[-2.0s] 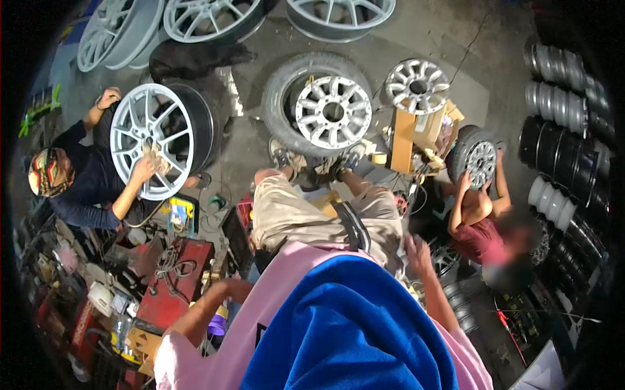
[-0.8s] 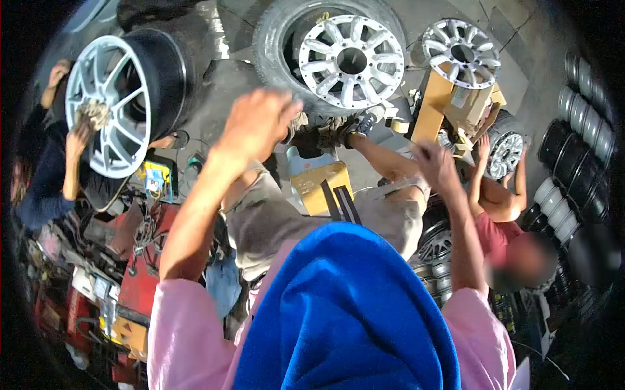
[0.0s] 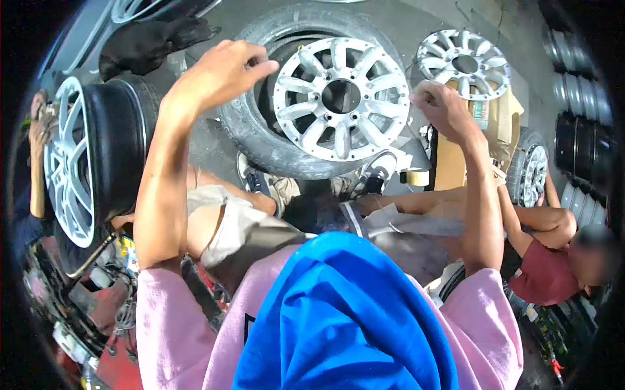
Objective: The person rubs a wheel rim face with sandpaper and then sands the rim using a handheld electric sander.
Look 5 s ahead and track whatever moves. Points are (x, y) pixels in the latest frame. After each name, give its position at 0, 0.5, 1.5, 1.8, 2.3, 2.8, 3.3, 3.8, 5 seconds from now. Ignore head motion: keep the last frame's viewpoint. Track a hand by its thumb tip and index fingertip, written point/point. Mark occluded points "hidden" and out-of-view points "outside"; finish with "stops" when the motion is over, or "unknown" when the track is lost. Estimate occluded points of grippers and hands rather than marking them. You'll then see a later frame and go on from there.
silver ten-spoke wheel rim face: (341, 97) (341, 97) (341, 97) (341, 97) (341, 99) (360, 96) (369, 102) stops
left hand: (273, 65)/(260, 64) (328, 129)/(310, 117) (310, 118)/(295, 115) (294, 112)/(280, 118) (285, 100)/(275, 106) (335, 57)/(312, 61) (362, 69)/(344, 75) (361, 72)/(338, 87) (341, 59)/(328, 68)
right hand: (414, 99)/(419, 96) (450, 150)/(455, 150) (438, 133)/(438, 136) (409, 119)/(413, 119) (386, 106)/(401, 121) (379, 146)/(377, 154) stops

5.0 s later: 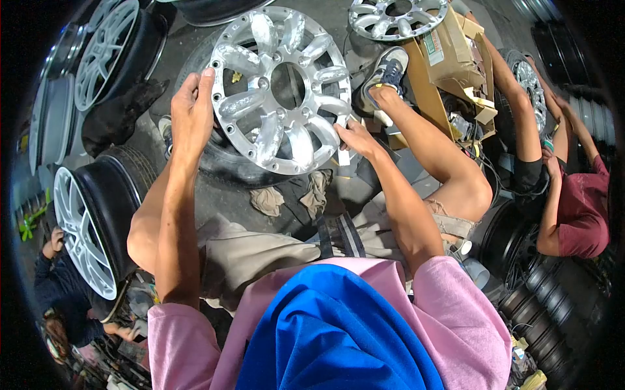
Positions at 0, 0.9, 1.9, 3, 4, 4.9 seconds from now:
silver ten-spoke wheel rim face: (283, 89) (283, 95) (284, 86) (287, 81) (289, 79) (292, 78)
left hand: (211, 71)/(217, 81) (215, 72)/(218, 96) (198, 57)/(207, 62) (206, 44)/(214, 57) (223, 36)/(220, 63) (235, 45)/(220, 65)
right hand: (331, 125)/(337, 131) (333, 124)/(336, 126) (353, 107)/(351, 118) (344, 114)/(345, 126) (334, 121)/(335, 130) (359, 111)/(355, 105)

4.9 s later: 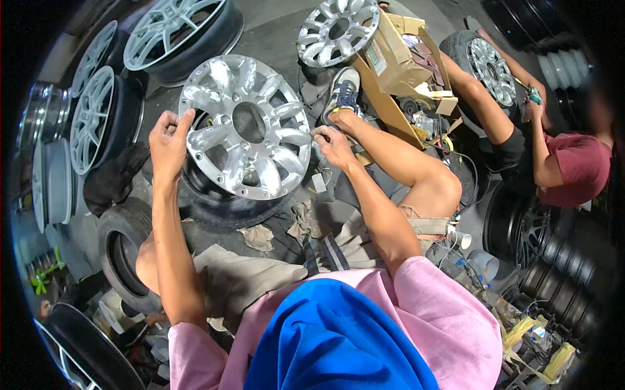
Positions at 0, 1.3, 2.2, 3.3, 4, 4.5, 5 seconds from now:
silver ten-spoke wheel rim face: (246, 126) (247, 125) (248, 125) (248, 126) (244, 128) (247, 144) (255, 148)
left hand: (190, 112)/(184, 130) (194, 112)/(185, 132) (193, 115)/(182, 135) (195, 114)/(184, 134) (188, 119)/(180, 137) (198, 163)/(194, 174) (212, 174)/(210, 181)

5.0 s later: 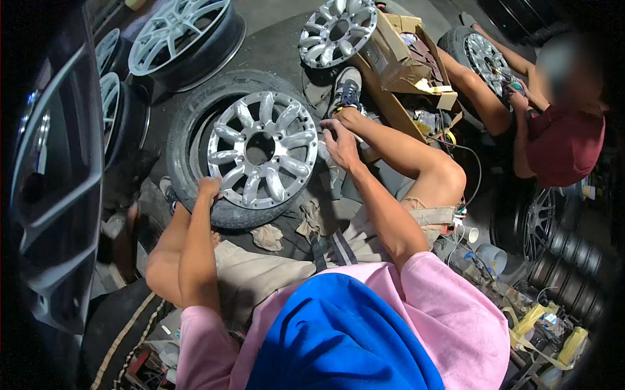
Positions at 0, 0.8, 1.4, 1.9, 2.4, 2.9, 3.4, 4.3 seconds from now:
left hand: (220, 175)/(218, 183) (220, 169)/(211, 170) (241, 174)/(241, 173) (248, 181)/(248, 174) (287, 341)/(283, 329) outside/(347, 382) outside (234, 308)/(250, 289)
right hand: (326, 133)/(324, 125) (322, 176)/(323, 171) (321, 185)/(321, 183) (321, 188)/(320, 184) (315, 193)/(314, 190) (316, 192)/(315, 188) (316, 192)/(317, 188) (334, 196)/(338, 193)

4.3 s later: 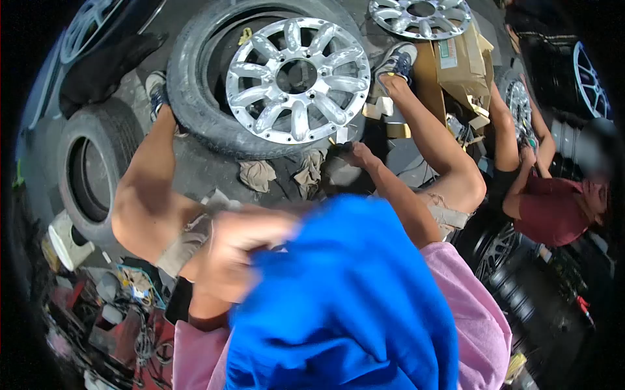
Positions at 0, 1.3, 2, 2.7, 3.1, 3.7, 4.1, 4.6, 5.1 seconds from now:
left hand: (304, 297)/(309, 262) (418, 298)/(405, 277) (448, 378)/(446, 362) (515, 324)/(494, 314) (497, 348)/(474, 347) outside/(396, 379) outside/(414, 384) outside/(419, 381) (483, 378)/(459, 361)
right hand: (341, 154)/(344, 152) (347, 137)/(347, 135) (420, 116)/(417, 112) (451, 120)/(454, 117) (454, 119)/(454, 117) (477, 122)/(480, 123) (485, 129)/(489, 129) (452, 124)/(456, 122) (497, 123)/(498, 123)

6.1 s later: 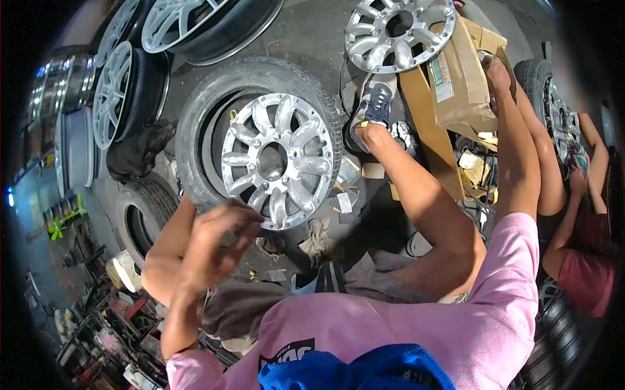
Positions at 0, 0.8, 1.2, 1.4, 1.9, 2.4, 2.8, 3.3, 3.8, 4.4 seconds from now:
silver ten-spoke wheel rim face: (275, 161) (275, 161) (275, 161) (275, 161) (274, 162) (279, 156) (285, 177) (290, 172) stops
small piece of sandpaper: (486, 62) (526, 84) (445, 137) (359, 209) (309, 182) (307, 164) (305, 212) (276, 216) (280, 242) (272, 217)
left hand: (257, 232)/(258, 223) (296, 270)/(293, 261) (302, 267)/(300, 257) (276, 248)/(275, 239) (248, 204)/(242, 195) (259, 204)/(251, 197) (255, 201)/(248, 199) stops
right hand: (483, 60)/(488, 60) (522, 78)/(529, 79) (430, 142)/(443, 131) (352, 208)/(357, 202) (297, 185)/(302, 175) (296, 170)/(303, 160) (298, 216)/(301, 206) (276, 232)/(272, 219) (279, 254)/(280, 245) (271, 232)/(273, 225)

